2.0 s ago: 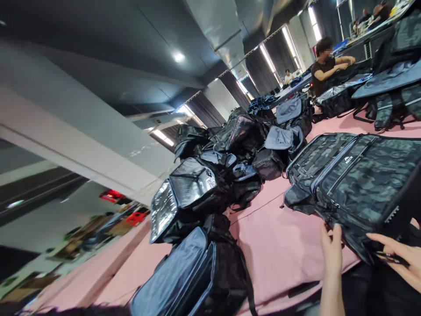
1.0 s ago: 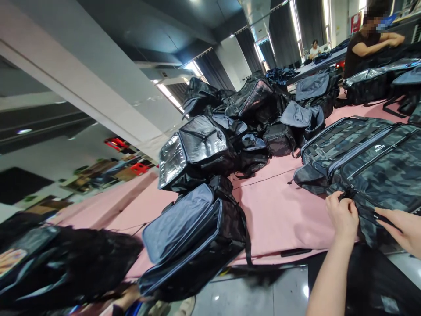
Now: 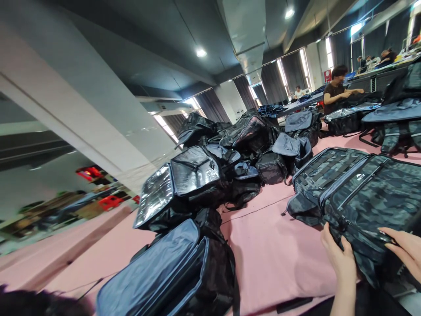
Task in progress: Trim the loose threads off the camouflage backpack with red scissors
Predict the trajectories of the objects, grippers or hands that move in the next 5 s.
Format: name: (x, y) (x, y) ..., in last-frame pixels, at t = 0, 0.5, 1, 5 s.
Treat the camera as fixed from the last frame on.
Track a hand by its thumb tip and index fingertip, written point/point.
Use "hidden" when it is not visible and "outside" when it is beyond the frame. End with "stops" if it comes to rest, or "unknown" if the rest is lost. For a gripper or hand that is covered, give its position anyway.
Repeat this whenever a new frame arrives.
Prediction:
camouflage backpack: (362, 202) (370, 214) (379, 221) (369, 219)
left hand: (340, 240)/(326, 225) (396, 288)/(391, 273) (381, 230)/(377, 214) (335, 255)/(336, 257)

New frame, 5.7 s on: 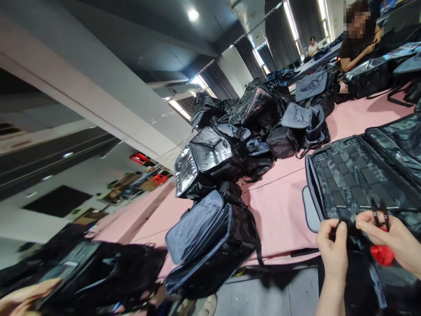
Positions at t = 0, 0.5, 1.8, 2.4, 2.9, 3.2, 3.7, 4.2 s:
camouflage backpack: (375, 184) (362, 189) (385, 186) (385, 186) (385, 186) (385, 186) (386, 188) (389, 190)
red scissors: (381, 226) (374, 232) hidden (396, 235) (396, 238) (396, 237) (391, 230) (400, 224)
left hand: (341, 223)/(343, 229) (331, 221)/(335, 229) (345, 225)/(346, 216) (358, 227)/(362, 232) (356, 227)/(363, 236) (357, 226)/(365, 235) (356, 226)/(364, 236) (355, 214)/(354, 213)
right hand: (359, 221)/(359, 225) (362, 237)/(360, 224) unknown

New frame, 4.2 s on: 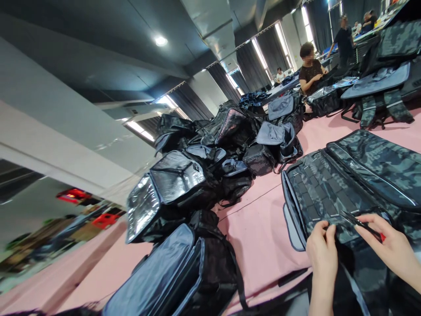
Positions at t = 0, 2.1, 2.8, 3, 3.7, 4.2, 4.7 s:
camouflage backpack: (352, 197) (347, 209) (341, 226) (341, 228) (344, 230) stops
red scissors: (366, 228) (367, 187) (335, 192) (326, 201) (329, 203) stops
left hand: (329, 226)/(329, 224) (307, 184)/(309, 186) (289, 205)/(289, 218) (290, 204)/(289, 218) (295, 206)/(295, 217) (296, 205)/(297, 216) (297, 204)/(298, 216)
right hand: (359, 230)/(359, 222) (355, 193)/(349, 185) (328, 195)/(323, 188) (327, 207)/(320, 198) stops

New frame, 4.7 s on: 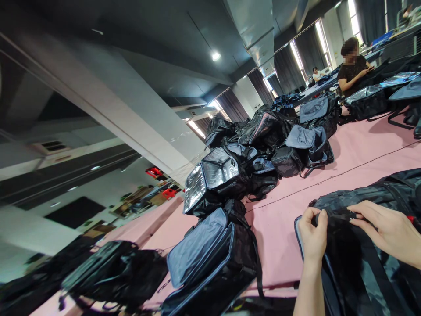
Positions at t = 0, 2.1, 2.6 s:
camouflage backpack: (375, 250) (378, 242) (378, 244)
red scissors: (359, 216) (369, 208) (368, 205)
left hand: (322, 211)/(322, 222) (319, 210)/(321, 225) (341, 209)/(342, 212)
right hand: (355, 219)/(349, 212) (352, 203)/(351, 195) (350, 195)/(351, 198)

